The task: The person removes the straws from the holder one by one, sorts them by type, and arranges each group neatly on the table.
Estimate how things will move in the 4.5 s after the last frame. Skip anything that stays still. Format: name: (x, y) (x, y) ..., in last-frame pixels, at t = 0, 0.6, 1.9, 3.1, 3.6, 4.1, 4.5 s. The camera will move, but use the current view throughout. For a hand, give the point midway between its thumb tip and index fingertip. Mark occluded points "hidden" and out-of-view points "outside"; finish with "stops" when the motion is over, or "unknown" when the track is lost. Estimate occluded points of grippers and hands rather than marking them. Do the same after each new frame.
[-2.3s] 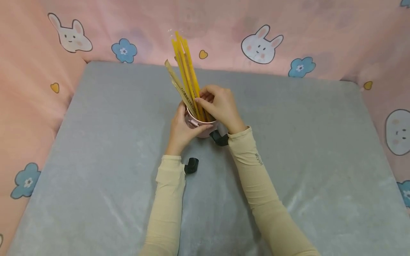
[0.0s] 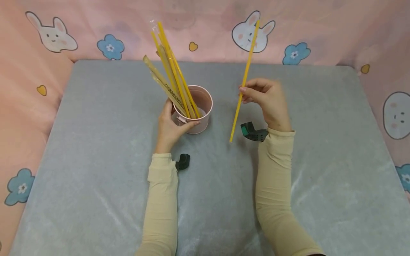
yellow straw in clear wrapper: (245, 81) (226, 109) (224, 120) (221, 124) stops
right hand: (245, 89) (230, 114) (228, 124) (227, 125) (225, 124) (228, 119) (230, 104)

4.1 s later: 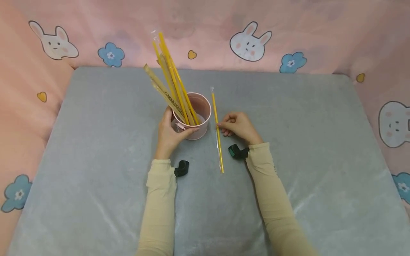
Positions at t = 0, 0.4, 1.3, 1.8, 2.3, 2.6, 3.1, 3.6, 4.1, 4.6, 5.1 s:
yellow straw in clear wrapper: hidden hidden hidden (178, 80) (179, 82) (200, 77) (224, 76) (226, 72) (230, 66) (237, 66) (241, 65)
right hand: (225, 126) (227, 111) (190, 99) (188, 104) (188, 105) (198, 105) (212, 101) (214, 100) (218, 96) (223, 93) (228, 90)

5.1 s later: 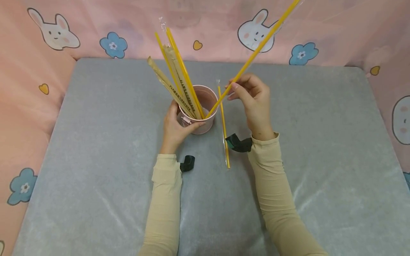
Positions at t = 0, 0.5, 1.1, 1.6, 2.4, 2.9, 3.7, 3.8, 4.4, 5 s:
yellow straw in clear wrapper: (252, 58) (270, 59) (276, 61) (259, 66) (239, 87) (231, 102) (228, 115) (228, 117) (227, 120) (227, 121)
right hand: (237, 84) (253, 78) (263, 78) (253, 87) (242, 102) (235, 113) (233, 120) (233, 121) (233, 125) (233, 127)

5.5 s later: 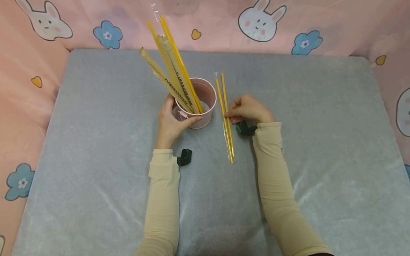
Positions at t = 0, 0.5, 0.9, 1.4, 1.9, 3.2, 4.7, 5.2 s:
yellow straw in clear wrapper: (224, 119) (223, 117) (222, 113) (218, 113) stops
right hand: (233, 117) (230, 116) (228, 113) (226, 115) (228, 110) (229, 113) (227, 112) (227, 110)

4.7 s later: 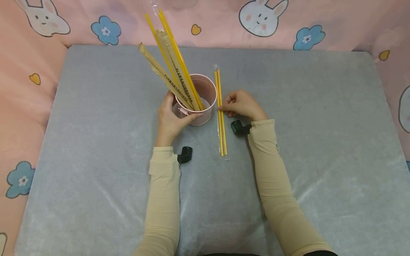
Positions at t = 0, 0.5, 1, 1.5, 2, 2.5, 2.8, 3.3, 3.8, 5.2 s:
yellow straw in clear wrapper: (181, 60) (181, 60) (181, 60) (181, 60) (181, 60) (181, 60) (181, 60) (182, 63) (180, 64) (196, 63)
right hand: (227, 110) (227, 108) (228, 98) (230, 87) (226, 82) (205, 70) (198, 71) (194, 73) (192, 78) (202, 85)

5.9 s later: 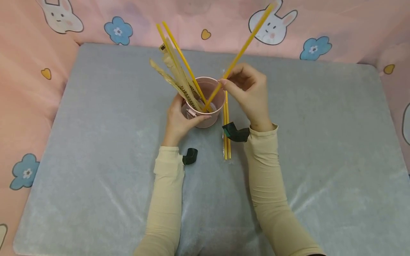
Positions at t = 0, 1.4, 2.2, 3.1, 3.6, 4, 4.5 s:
yellow straw in clear wrapper: (237, 59) (284, 58) (307, 54) (289, 59) (258, 73) (247, 84) (238, 97)
right hand: (228, 81) (274, 66) (290, 65) (281, 68) (258, 86) (249, 94) (242, 101)

